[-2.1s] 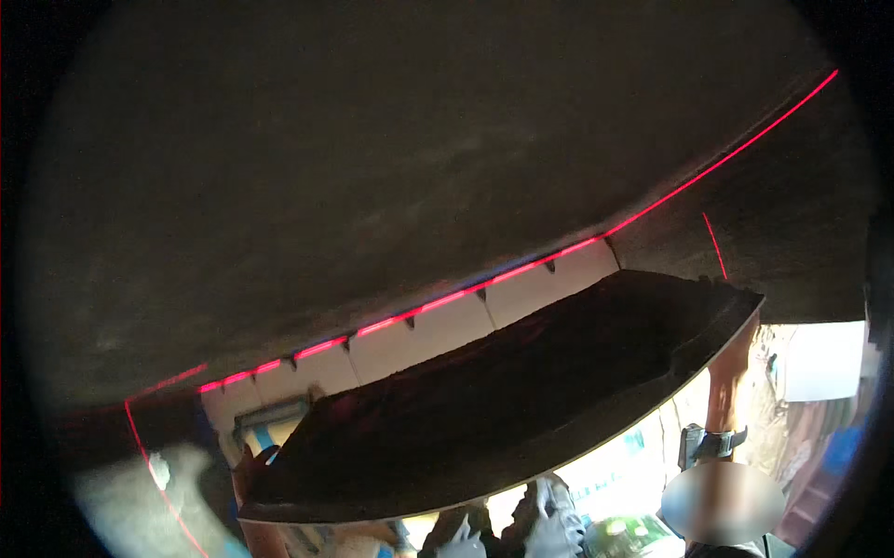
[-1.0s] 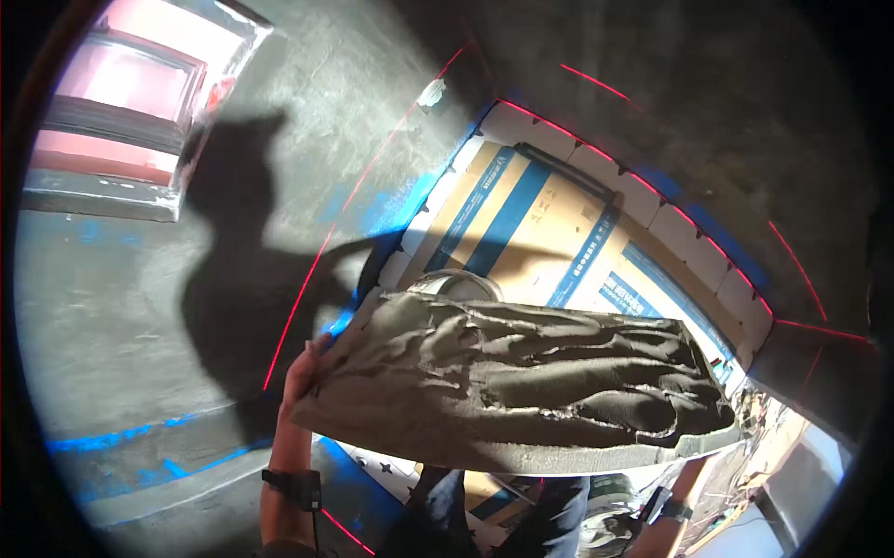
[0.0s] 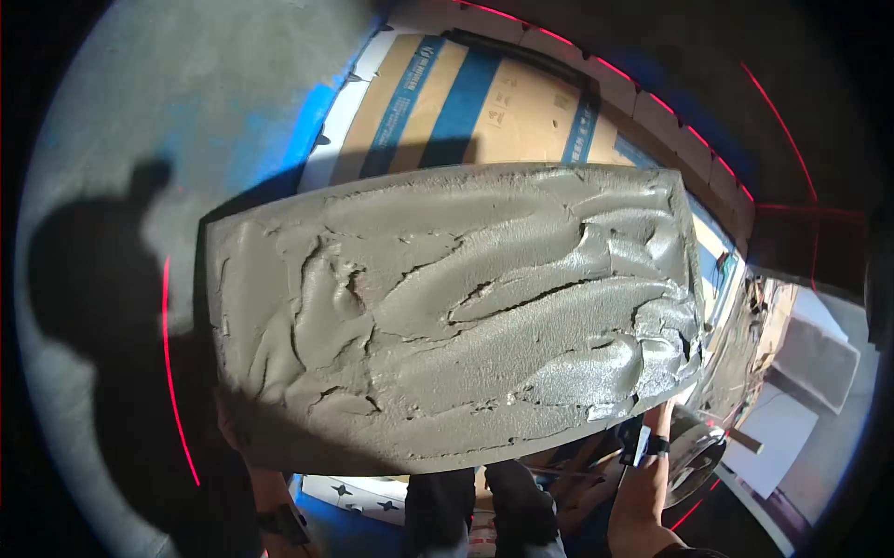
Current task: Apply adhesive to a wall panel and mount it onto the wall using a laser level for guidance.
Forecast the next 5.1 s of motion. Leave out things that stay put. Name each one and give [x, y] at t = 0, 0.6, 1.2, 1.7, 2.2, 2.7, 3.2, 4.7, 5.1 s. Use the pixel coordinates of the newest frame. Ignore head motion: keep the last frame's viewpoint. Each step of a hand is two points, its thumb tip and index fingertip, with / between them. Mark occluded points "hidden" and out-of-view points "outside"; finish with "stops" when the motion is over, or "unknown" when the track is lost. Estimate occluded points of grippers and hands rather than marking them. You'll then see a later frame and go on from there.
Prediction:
large rectangular tile coated with grey adhesive: [454, 314] [491, 276] [525, 277] [481, 276] stops
steel trowel with wooden handle: [729, 434] [729, 434] [729, 434] [729, 434] [719, 449] [669, 493] [615, 522] [707, 361] [632, 356]
left hand: [225, 413]/[216, 391] [261, 397]/[239, 383] [203, 390]/[238, 375] [251, 369]/[285, 371] [340, 486]/[336, 486] [433, 538]/[388, 513] [383, 551]/[349, 511] [349, 508]/[316, 489] [344, 506]/[311, 487]
right hand: [666, 440]/[665, 427] [678, 345]/[673, 331] [664, 354]/[652, 336] [682, 395]/[679, 393] [713, 454]/[713, 453] [648, 522]/[638, 523] [590, 550]/[582, 544] [715, 391]/[720, 394] [658, 375]/[670, 370]

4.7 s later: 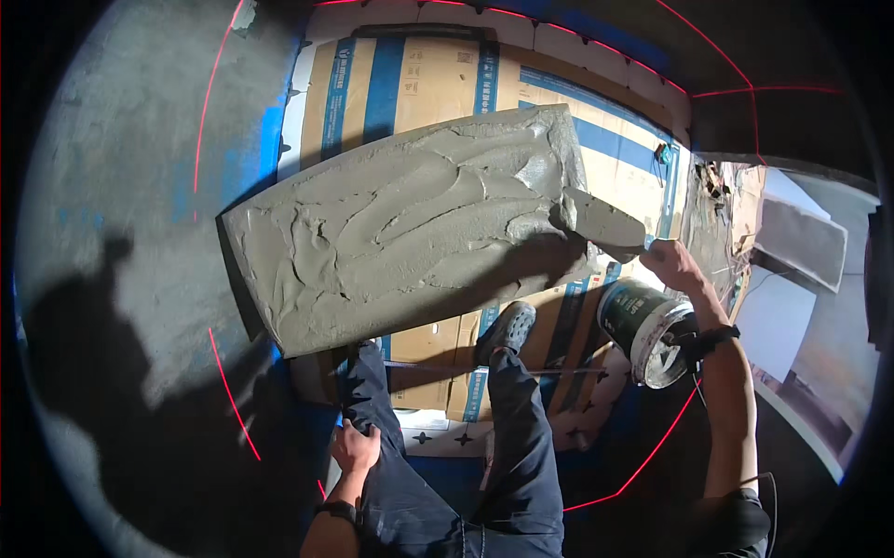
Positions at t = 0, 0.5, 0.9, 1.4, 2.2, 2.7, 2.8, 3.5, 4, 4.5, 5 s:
steel trowel with wooden handle: [617, 230] [521, 235] [359, 258] [327, 292] [604, 382] [664, 382] [650, 371] [634, 365] [633, 253] [600, 195] [571, 204]
left hand: [372, 427]/[345, 420] [368, 426]/[342, 420] [358, 423]/[337, 418] [356, 423]/[335, 418] [373, 410]/[350, 400] [369, 403]/[349, 390] [369, 403]/[349, 391] [352, 402]/[337, 396] [354, 413]/[341, 413] stops
right hand: [645, 258]/[656, 261] [566, 249]/[581, 244] [415, 271]/[425, 259] [374, 308]/[393, 301] [599, 418]/[600, 417] [631, 399]/[637, 398] [612, 389]/[620, 392] [601, 394]/[602, 402] [611, 266]/[600, 282] [575, 196]/[560, 213] [550, 266]/[563, 271]

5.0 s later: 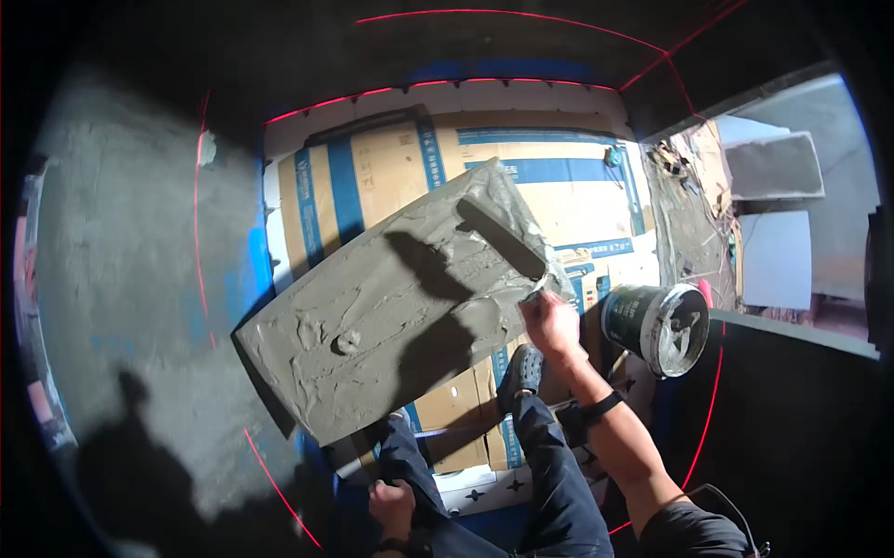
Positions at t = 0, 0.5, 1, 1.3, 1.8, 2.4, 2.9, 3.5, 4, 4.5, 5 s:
steel trowel with wooden handle: [514, 248] [502, 255] [394, 353] [402, 359] [568, 373] [672, 364] [648, 410] [382, 368] [285, 364] [315, 393] [376, 416]
right hand: [523, 305]/[537, 305] [517, 294]/[531, 295] [423, 369]/[444, 376] [436, 384]/[454, 390] [588, 409]/[591, 417] [657, 394]/[662, 394] [616, 435]/[626, 434] [409, 417]/[428, 411] [295, 387]/[320, 384] [331, 425]/[349, 417] [411, 443]/[418, 433]

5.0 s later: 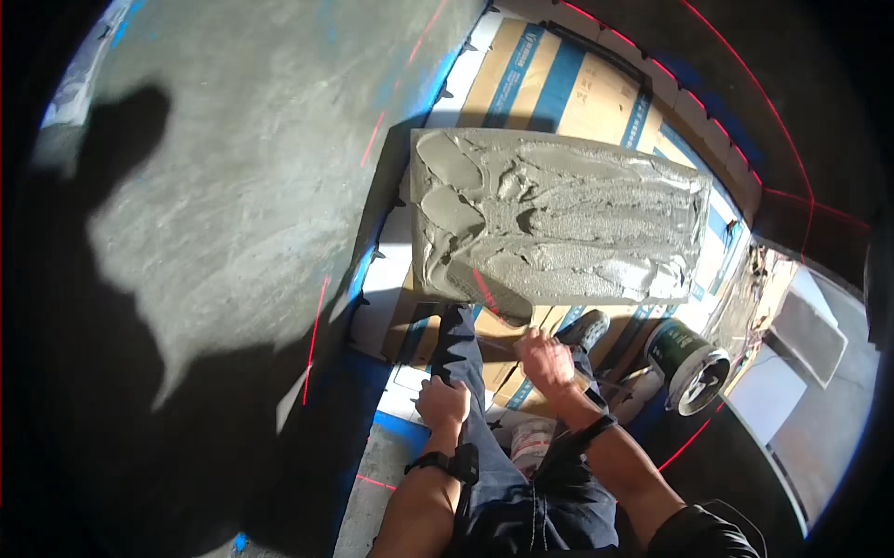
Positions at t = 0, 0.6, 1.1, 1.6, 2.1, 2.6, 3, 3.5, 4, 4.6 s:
steel trowel with wooden handle: [500, 301] [568, 287] [555, 274] [490, 283] [491, 247] [508, 225] [512, 264] [495, 241] [570, 293] [563, 287]
right hand: [523, 344]/[534, 339] [576, 338]/[587, 335] [573, 321]/[582, 316] [505, 330]/[517, 327] [485, 285]/[496, 292] [507, 267]/[518, 276] [518, 307]/[529, 310] [499, 285]/[508, 290] [581, 338]/[588, 336] [557, 329]/[560, 333]

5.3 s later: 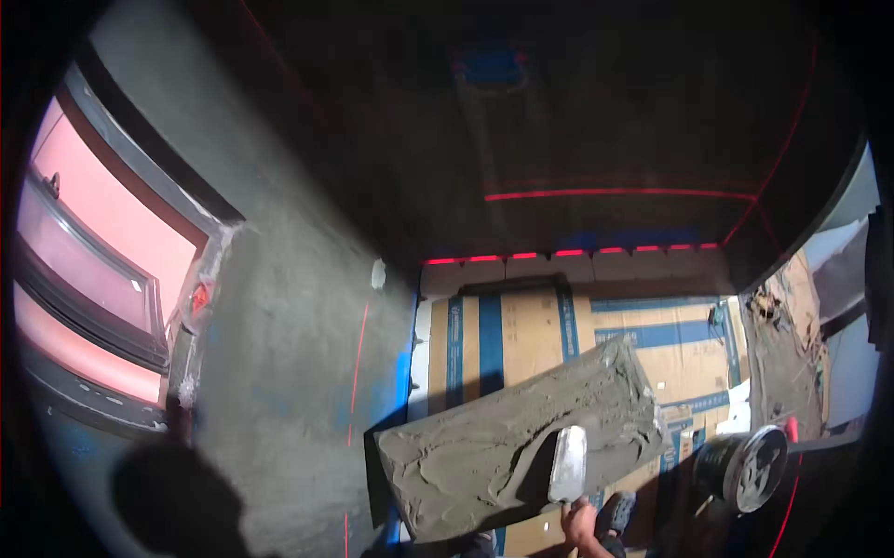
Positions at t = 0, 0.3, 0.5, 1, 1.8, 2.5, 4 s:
steel trowel with wooden handle: [567, 474] [552, 475] [597, 444] [610, 457] [577, 465] [610, 448] [605, 388]
right hand: [562, 507]/[572, 507] [580, 498]/[584, 498] [608, 476]/[613, 476] [623, 487]/[628, 488] [595, 494]/[601, 495] [596, 473]/[593, 478] [632, 404]/[637, 404]

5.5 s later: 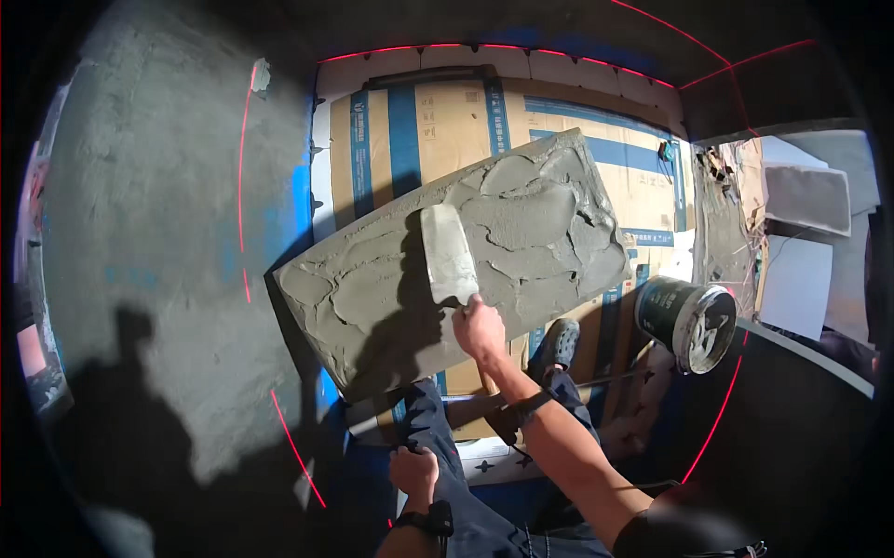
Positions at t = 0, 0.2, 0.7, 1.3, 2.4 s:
steel trowel with wooden handle: [451, 269] [446, 261] [577, 217] [570, 284] [563, 298]
right hand: [469, 306]/[477, 307] [473, 298]/[476, 298] [585, 254]/[592, 256] [576, 322]/[584, 322] [558, 332]/[562, 339]

